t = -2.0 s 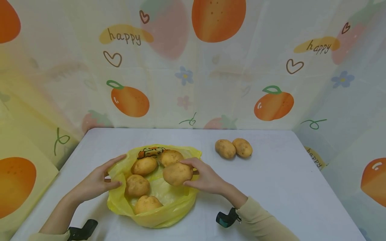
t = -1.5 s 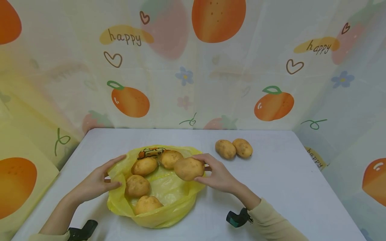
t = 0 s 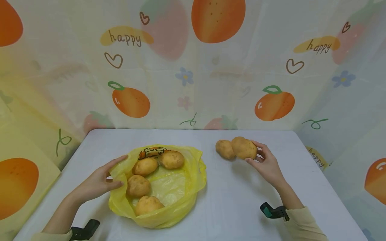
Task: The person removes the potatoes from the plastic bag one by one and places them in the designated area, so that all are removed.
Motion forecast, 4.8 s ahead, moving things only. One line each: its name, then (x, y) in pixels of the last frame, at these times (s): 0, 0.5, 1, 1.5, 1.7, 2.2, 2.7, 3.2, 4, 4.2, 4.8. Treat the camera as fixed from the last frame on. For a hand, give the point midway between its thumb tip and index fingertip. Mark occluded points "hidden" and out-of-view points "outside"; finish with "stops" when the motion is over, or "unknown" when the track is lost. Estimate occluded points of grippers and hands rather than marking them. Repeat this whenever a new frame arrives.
yellow-brown potato: (244, 148) (254, 145) (260, 142) (262, 143) (262, 145) (262, 148) stops
right hand: (244, 151) (253, 147) (259, 144) (262, 144) (261, 145) stops

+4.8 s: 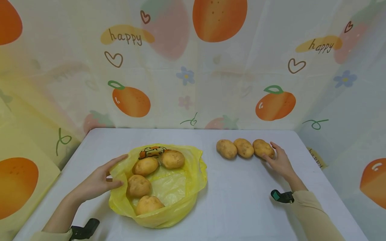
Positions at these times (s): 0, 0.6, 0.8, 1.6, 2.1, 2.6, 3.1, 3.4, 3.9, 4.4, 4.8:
right hand: (263, 148) (259, 142) (256, 141) (228, 143) (204, 151) (184, 162) (166, 180) (162, 185) (155, 194) (150, 203) (150, 205)

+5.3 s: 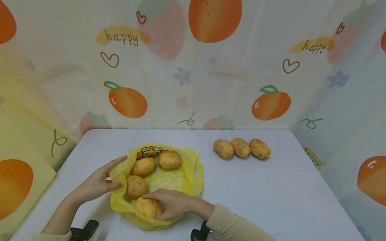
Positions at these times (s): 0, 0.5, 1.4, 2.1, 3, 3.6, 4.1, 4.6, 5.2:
pale yellow potato: (149, 208) (152, 206) (158, 198) (174, 180) (206, 166) (220, 165) (225, 169) (229, 170) (232, 170)
right hand: (146, 206) (148, 205) (155, 195) (173, 180) (205, 165) (218, 165) (223, 168) (228, 168) (230, 168)

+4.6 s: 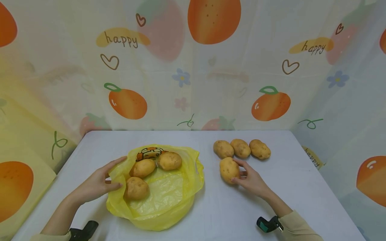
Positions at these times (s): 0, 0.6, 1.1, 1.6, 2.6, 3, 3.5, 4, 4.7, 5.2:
right hand: (228, 169) (230, 169) (230, 168) (230, 168) (232, 157) (220, 151) (202, 146) (186, 145) (172, 148) (166, 150)

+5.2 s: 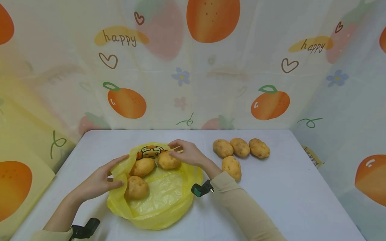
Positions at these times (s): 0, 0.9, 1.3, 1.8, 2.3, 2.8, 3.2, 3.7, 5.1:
yellow-brown potato: (169, 160) (169, 160) (169, 160) (169, 160) (170, 159) (170, 157) (172, 156) (175, 155) (209, 152)
right hand: (166, 149) (166, 152) (166, 154) (167, 156) (169, 156) (169, 153) (171, 152) (174, 152) (211, 153)

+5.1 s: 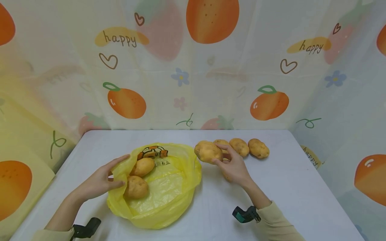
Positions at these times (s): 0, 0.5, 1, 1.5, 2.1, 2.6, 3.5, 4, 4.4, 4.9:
yellow-brown potato: (208, 152) (228, 154) (246, 156) (252, 161) (250, 166) stops
right hand: (211, 153) (229, 154) (246, 156) (253, 160) (252, 165) (251, 166) (252, 166) (253, 164) (248, 159) (234, 153)

